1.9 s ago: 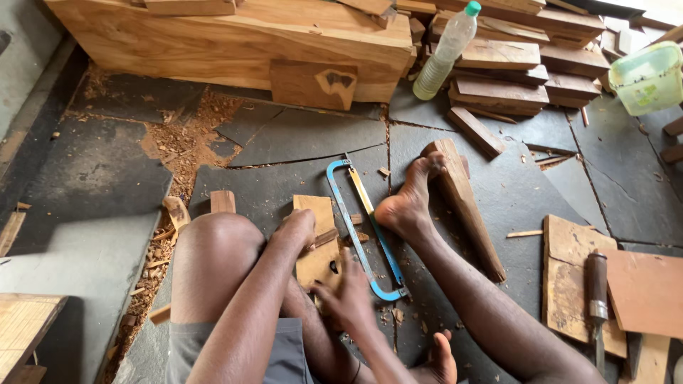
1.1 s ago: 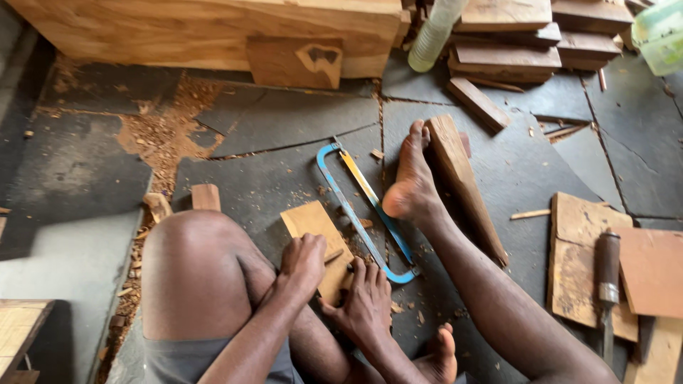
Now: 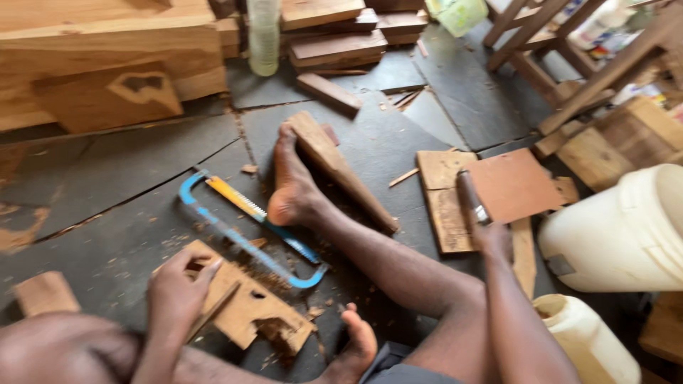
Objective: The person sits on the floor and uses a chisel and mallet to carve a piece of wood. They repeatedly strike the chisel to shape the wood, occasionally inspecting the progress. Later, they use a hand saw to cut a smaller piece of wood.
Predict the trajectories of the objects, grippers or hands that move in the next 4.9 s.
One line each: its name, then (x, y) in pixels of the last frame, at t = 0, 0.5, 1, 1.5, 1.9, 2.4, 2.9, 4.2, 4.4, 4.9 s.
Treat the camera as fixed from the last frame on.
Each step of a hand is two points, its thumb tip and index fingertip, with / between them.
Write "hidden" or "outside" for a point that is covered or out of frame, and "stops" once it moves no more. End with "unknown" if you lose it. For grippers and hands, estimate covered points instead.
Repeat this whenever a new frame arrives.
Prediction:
wooden-handled chisel: (477, 208) (180, 247) (194, 206) (202, 211) (219, 226) (223, 214) (232, 218) (219, 222) (214, 216) (224, 218)
tapered wooden mallet: (339, 171) (339, 171) (339, 171) (345, 155) (413, 156) (382, 165) (411, 217) (385, 240) (433, 305) (327, 223)
left hand: (219, 261)/(208, 256) (208, 235)/(213, 226) (247, 221)/(231, 224) (259, 226)/(236, 231) (271, 232)/(261, 224) (270, 223)/(260, 218) (279, 231)/(268, 225) (274, 232)/(270, 222) (272, 229)/(268, 222) (273, 230)/(261, 223)
right hand: (474, 223)/(491, 226) (263, 291)/(252, 259) (372, 214)/(390, 179) (377, 203)/(387, 184) (419, 183)/(411, 179) (416, 292)/(400, 256) (412, 317)/(404, 261) (405, 345)/(365, 305) (447, 320)/(413, 313) (393, 326)/(394, 265)

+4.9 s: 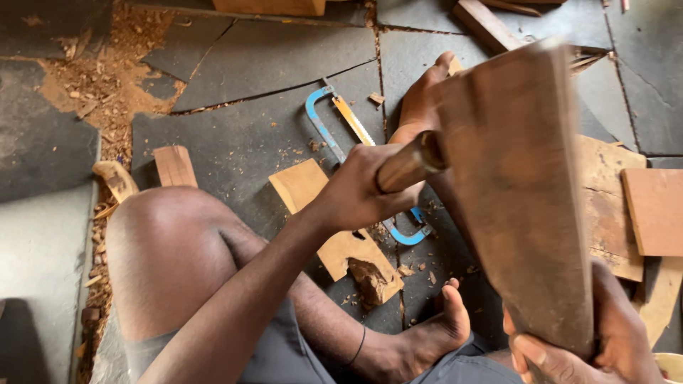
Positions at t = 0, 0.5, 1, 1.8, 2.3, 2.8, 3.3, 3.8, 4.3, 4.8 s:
wooden-handled chisel: (397, 172) (394, 169) (402, 169) (396, 177) (384, 192) (374, 175) (407, 170) (411, 162) (418, 158) (417, 157)
tapered wooden mallet: (523, 213) (509, 195) (499, 181) (519, 230) (458, 259) (460, 260) (515, 257) (549, 188) (548, 176) (539, 173)
left hand: (412, 191)/(400, 180) (412, 188)/(399, 181) (418, 189)/(405, 176) (416, 200)/(409, 190) (398, 208)/(397, 192) (399, 191)/(398, 177) (417, 195)/(415, 176) (425, 185)/(415, 170) (428, 184)/(419, 170) (429, 179)/(415, 162)
right hand: (528, 338)/(541, 271) (531, 339)/(556, 254) (539, 320)/(548, 238) (501, 346)/(514, 267) (448, 308)/(458, 277) (451, 303)/(460, 274) (483, 317)/(486, 278) (573, 300)/(572, 252) (575, 301)/(575, 250) (576, 296)/(566, 254)

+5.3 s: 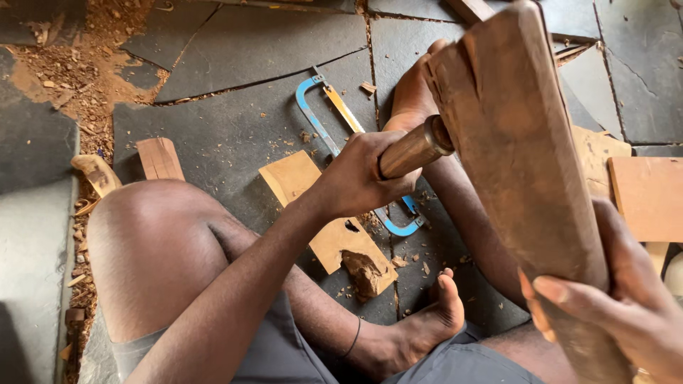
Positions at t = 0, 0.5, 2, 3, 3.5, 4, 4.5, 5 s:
wooden-handled chisel: (403, 155) (406, 157) (424, 140) (432, 133) (408, 131) (414, 130) (418, 134) (410, 135)
tapered wooden mallet: (528, 176) (523, 174) (578, 207) (599, 193) (604, 186) (622, 199) (613, 189) (560, 184)
left hand: (414, 179)/(403, 168) (412, 181)/(400, 170) (427, 166)/(413, 151) (432, 162)/(418, 151) (411, 157)/(406, 148) (416, 157)/(414, 148) (418, 163)/(408, 150) (413, 160)/(398, 149)
right hand: (554, 283)/(557, 231) (539, 285)/(547, 221) (526, 287)/(509, 258) (569, 267)/(551, 226) (603, 260)/(574, 261) (628, 270)/(585, 275) (607, 263)/(571, 274) (583, 256)/(551, 229)

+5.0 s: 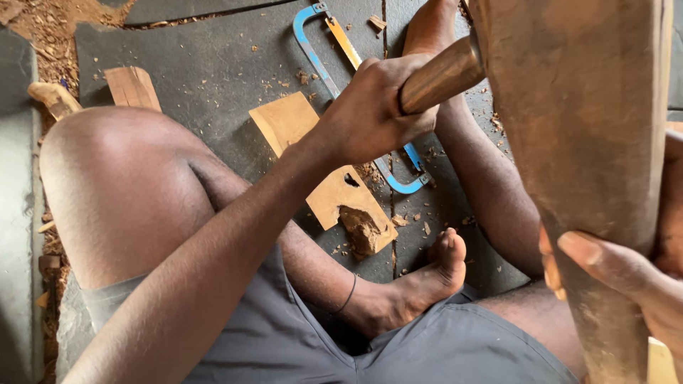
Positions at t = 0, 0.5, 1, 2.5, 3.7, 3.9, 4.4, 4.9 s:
wooden-handled chisel: (430, 83) (426, 91) (418, 99) (476, 74) (454, 57) (460, 50) (471, 88) (453, 83)
tapered wooden mallet: (587, 149) (578, 150) (580, 148) (619, 212) (646, 159) (639, 157) (628, 302) (641, 179)
left hand: (431, 113)/(415, 100) (421, 118)/(411, 102) (415, 128)/(404, 115) (465, 101)/(459, 84) (447, 89)/(449, 72) (453, 85)/(452, 64) (454, 110)/(458, 95) (446, 114)/(441, 93)
right hand: (605, 228)/(569, 199) (593, 224)/(572, 172) (551, 253)/(593, 163) (582, 264)/(544, 246) (620, 226)/(586, 226) (612, 248)/(595, 227) (660, 265)/(599, 257) (598, 230)/(572, 225)

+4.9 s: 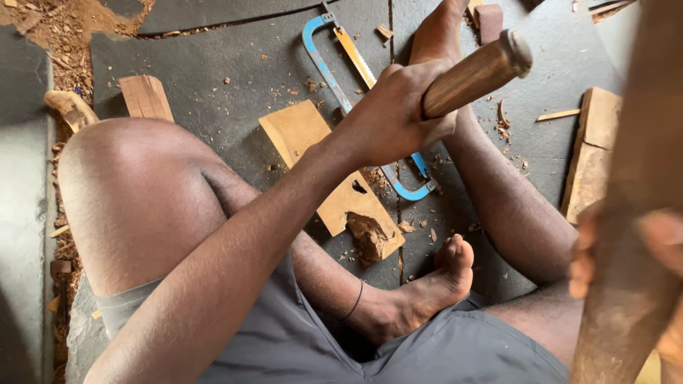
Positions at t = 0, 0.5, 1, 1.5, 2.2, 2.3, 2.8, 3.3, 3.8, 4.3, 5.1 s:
wooden-handled chisel: (457, 85) (461, 85) (465, 89) (462, 87) (446, 96) (444, 96) (445, 100) (409, 36) (391, 76) (411, 130) (410, 137)
tapered wooden mallet: (646, 181) (640, 160) (641, 214) (636, 194) (590, 146) (611, 146) (616, 158) (484, 196) (454, 185) (437, 171) (437, 171)
small dark wood strip: hidden hidden hidden hidden hidden hidden hidden (312, 186) (310, 179) (309, 176) (308, 171)
left hand: (450, 116)/(445, 95) (447, 115)/(444, 103) (448, 116)/(446, 106) (445, 122)/(442, 107) (436, 127)/(431, 111) (436, 127)/(431, 108) (433, 126)/(428, 115) (422, 71)/(419, 40) (448, 65)/(421, 83) (285, 189)/(290, 169) (284, 183)/(279, 176)
right hand: (602, 232)/(576, 227) (614, 230)/(579, 232) (615, 223)/(573, 219) (617, 222)/(572, 219) (581, 239)/(600, 194) (598, 233)/(595, 205) (607, 233)/(574, 228) (461, 229)/(483, 206) (391, 213)/(437, 160) (392, 184)/(380, 174) (396, 181)/(383, 175)

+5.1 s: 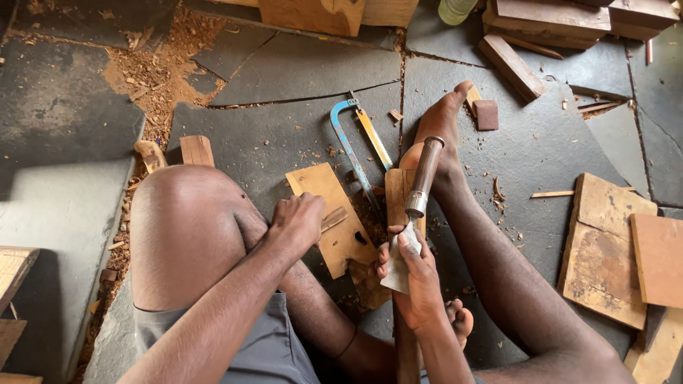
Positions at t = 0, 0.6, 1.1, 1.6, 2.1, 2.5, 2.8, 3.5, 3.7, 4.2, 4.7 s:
wooden-handled chisel: (417, 199) (422, 201) (442, 209) (437, 208) (354, 170) (362, 141) (384, 150) (379, 133) (399, 159) (422, 160) (415, 156)
tapered wooden mallet: (399, 213) (399, 213) (399, 213) (399, 213) (399, 213) (400, 245) (406, 248) (415, 252) (446, 243) (593, 259) (539, 212)
left hand: (309, 228)/(306, 221) (319, 231)/(316, 231) (322, 239)/(319, 227) (380, 195)/(368, 187) (382, 117)/(375, 120) (402, 148)/(385, 141) (417, 162)/(409, 136) (408, 139)/(398, 124) (417, 167)/(408, 153) (430, 176)/(423, 147) (427, 173)/(417, 148)
right hand: (402, 236)/(392, 229) (403, 237)/(395, 228) (408, 241)/(405, 225) (402, 240)/(400, 226) (362, 248)/(362, 217) (390, 270)/(425, 232) (382, 300)/(422, 259) (395, 299)/(424, 261) (417, 296)/(447, 260) (565, 319)/(550, 288) (513, 309)/(535, 255)

